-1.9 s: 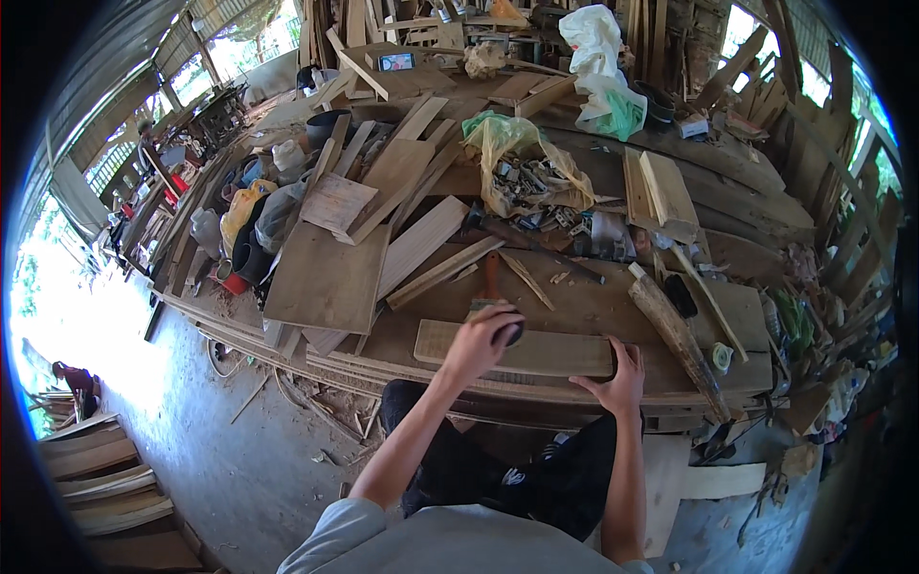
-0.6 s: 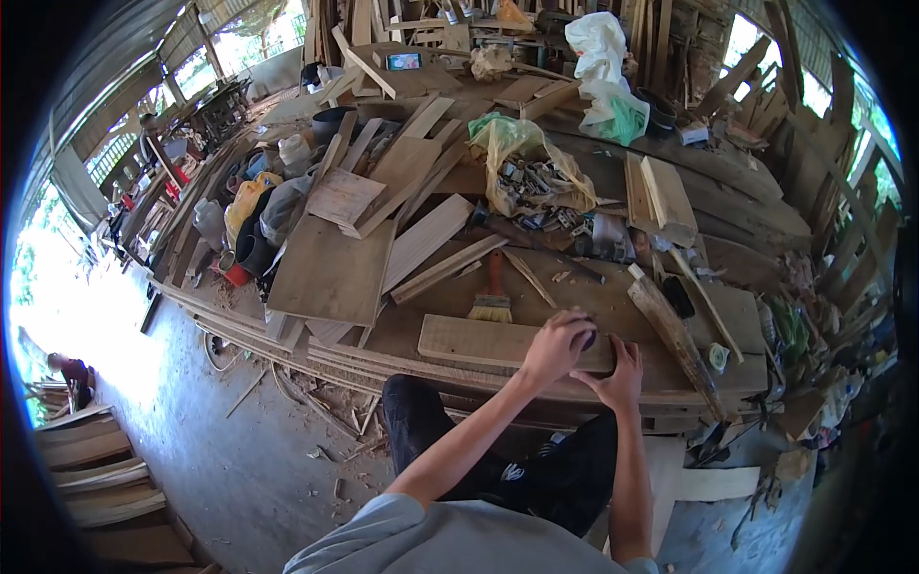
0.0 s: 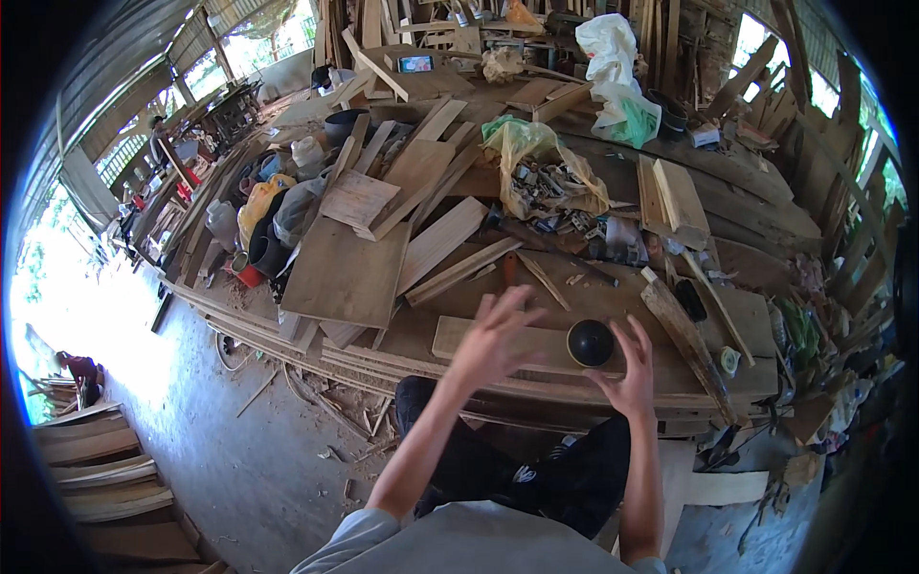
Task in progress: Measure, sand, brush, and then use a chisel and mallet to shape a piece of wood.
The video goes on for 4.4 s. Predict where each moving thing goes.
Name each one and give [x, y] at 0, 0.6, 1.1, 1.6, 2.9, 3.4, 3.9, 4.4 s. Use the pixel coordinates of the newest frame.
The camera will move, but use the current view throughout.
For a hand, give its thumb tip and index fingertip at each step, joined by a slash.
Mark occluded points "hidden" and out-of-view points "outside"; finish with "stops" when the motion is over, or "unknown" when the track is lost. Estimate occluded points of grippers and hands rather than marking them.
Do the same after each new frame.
round black and yellow sanding pad: [590, 343] [619, 336] [621, 358] [585, 359] [515, 325] [472, 363] [633, 353] [602, 365]
left hand: [537, 355]/[539, 309] [477, 363]/[465, 316] [483, 362]/[469, 316] unknown
right hand: [582, 376]/[620, 322] [596, 347]/[611, 325] [612, 362]/[626, 343] [583, 367]/[594, 345] [501, 337]/[510, 315] [474, 366]/[477, 343] [615, 360]/[627, 341] [598, 365]/[609, 342]

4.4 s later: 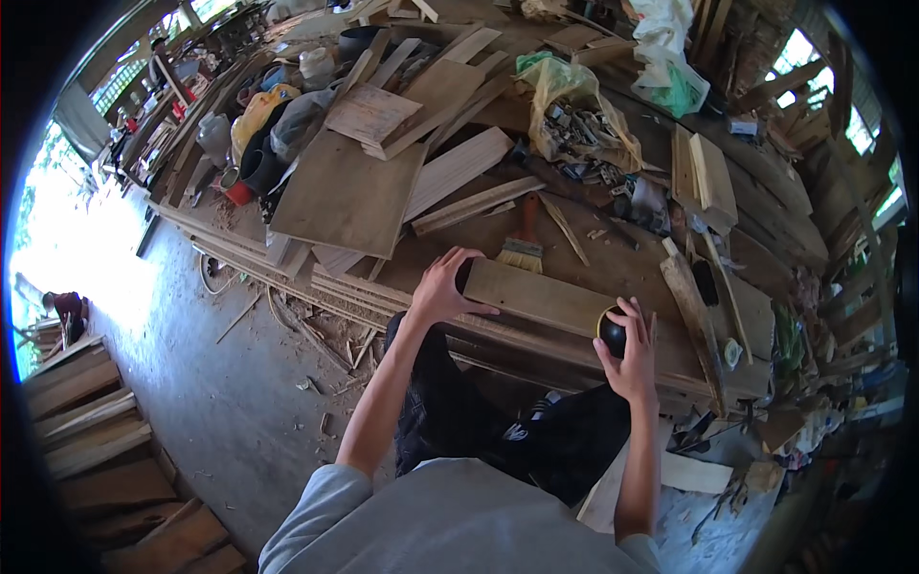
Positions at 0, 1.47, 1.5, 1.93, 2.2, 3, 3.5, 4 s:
round black and yellow sanding pad: [613, 331] [534, 280] [532, 281] [469, 309] [506, 307] [596, 342] [637, 331] [630, 319]
left hand: [495, 310]/[483, 256] [494, 307]/[484, 255] [494, 307]/[485, 254] [475, 299]/[472, 257] [492, 309]/[476, 256] stops
right hand: [610, 332]/[625, 310] [508, 301]/[522, 280] [509, 296]/[523, 275] [468, 310]/[476, 285] [503, 314]/[515, 289] [598, 343]/[611, 321] [621, 337]/[636, 316] [622, 323]/[638, 301]

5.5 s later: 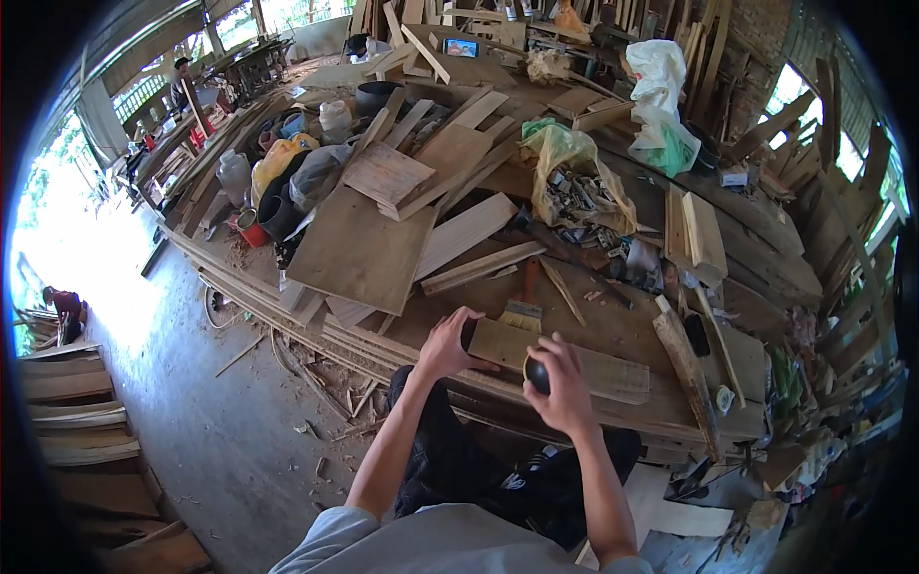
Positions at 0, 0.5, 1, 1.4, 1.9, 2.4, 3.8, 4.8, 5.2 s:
round black and yellow sanding pad: [537, 373] [509, 334] [532, 379] [660, 368] [664, 398] stops
paintbrush with orange handle: [526, 304] [526, 304] [526, 304] [526, 304] [526, 304] [526, 304] [635, 358] [643, 370] [507, 332]
right hand: [535, 378]/[542, 347] [493, 350]/[501, 321] [531, 387]/[537, 357] [649, 353]/[662, 332] [662, 322]/[665, 309] [687, 356]/[692, 348] [627, 347]/[633, 348] [634, 358]/[634, 357] [513, 334]/[516, 324]

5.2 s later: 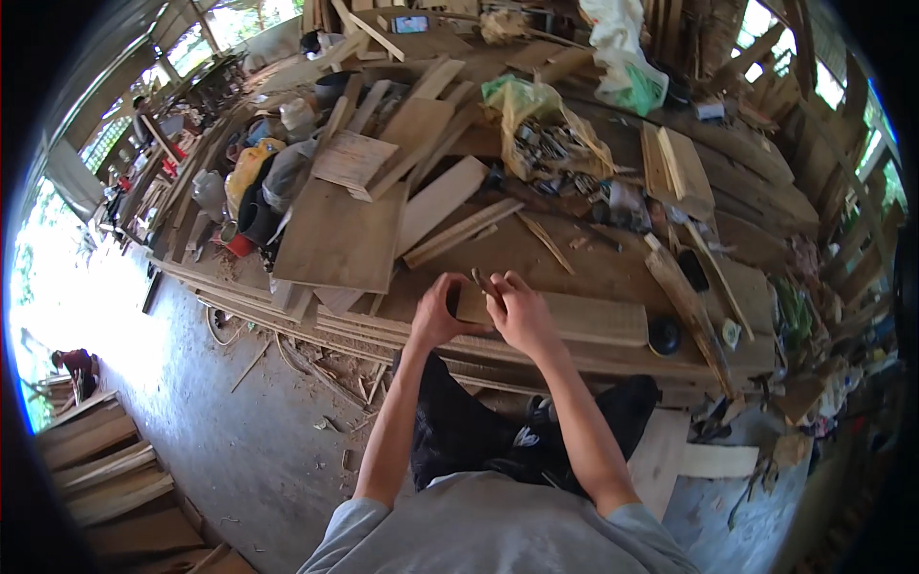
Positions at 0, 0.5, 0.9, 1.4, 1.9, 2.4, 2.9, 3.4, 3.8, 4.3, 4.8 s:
paintbrush with orange handle: [488, 290] [632, 297] [471, 294] [584, 292] [557, 317] [557, 301] [575, 314] [521, 283] [540, 290] [499, 270] [599, 285]
right hand: [497, 292]/[499, 281] [615, 295]/[615, 296] [467, 303]/[466, 298] [576, 296]/[579, 293] [551, 311]/[547, 312] [542, 312]/[544, 308] [569, 309]/[567, 310] [513, 293]/[512, 288] [534, 286]/[530, 288] [491, 274]/[494, 270] [593, 280]/[589, 280]

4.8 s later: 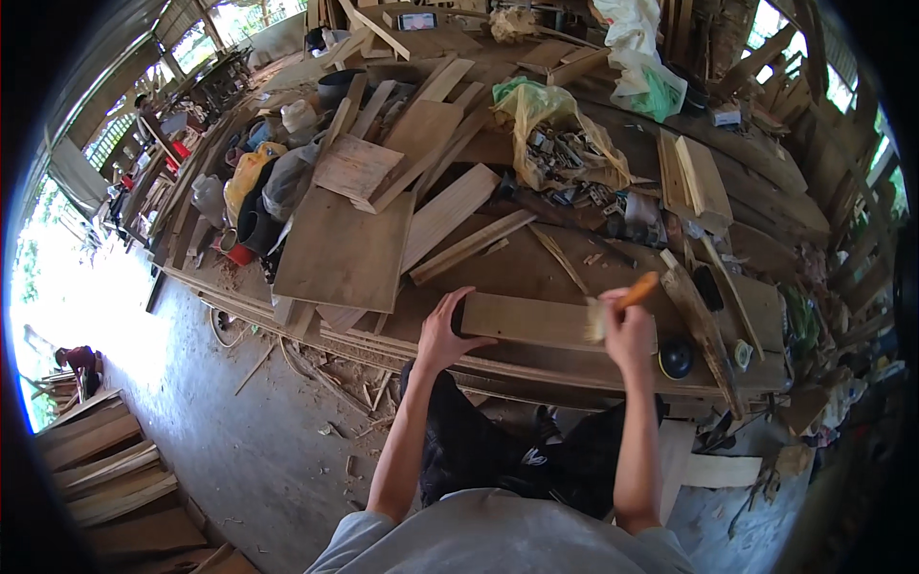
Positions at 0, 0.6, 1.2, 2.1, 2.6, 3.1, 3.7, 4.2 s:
paintbrush with orange handle: [616, 307] [501, 287] [602, 299] [626, 294] [499, 300] [622, 297] [558, 309] [557, 298]
right hand: [611, 302]/[607, 302] [495, 295]/[493, 292] [596, 301]/[598, 296] [616, 307]/[619, 300] [494, 314]/[495, 307] [614, 306]/[618, 301] [549, 315]/[549, 313] [548, 305]/[552, 295]

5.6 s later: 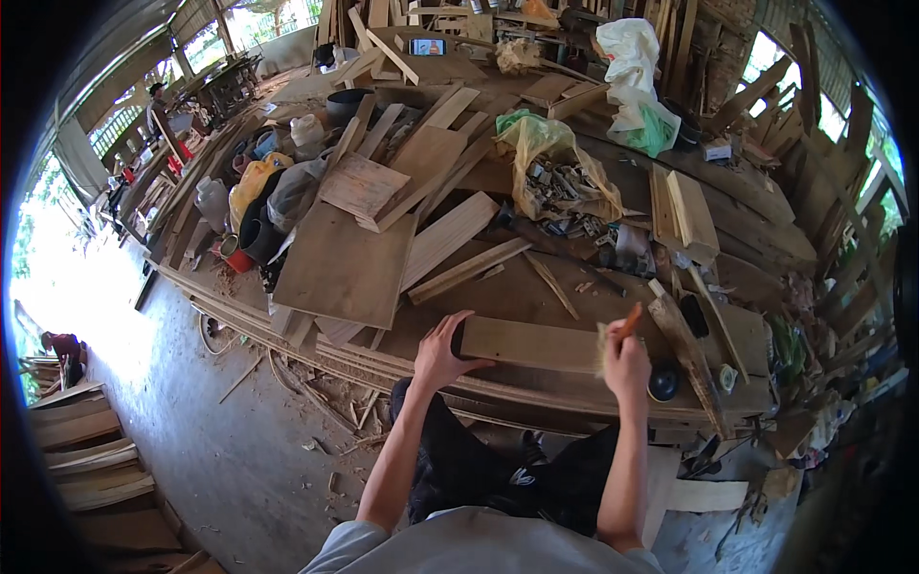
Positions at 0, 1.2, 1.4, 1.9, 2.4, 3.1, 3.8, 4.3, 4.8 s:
paintbrush with orange handle: [617, 337] [506, 323] [503, 331] [583, 329] [478, 312] [509, 326] [659, 360] [447, 321] [631, 354]
left hand: [492, 361]/[471, 312] [489, 359]/[471, 312] [491, 360]/[473, 312] [495, 356]/[471, 304] [470, 310]/[477, 310] [500, 317]/[504, 315] [652, 370]/[654, 350] [453, 311]/[451, 315] [635, 354]/[630, 339]
right hand: [608, 333]/[607, 331] [509, 337]/[512, 325] [506, 340]/[504, 336] [569, 338]/[573, 331] [565, 366]/[606, 305] [593, 380]/[632, 338] [601, 374]/[621, 342] [589, 379]/[630, 339] [593, 378]/[628, 337]

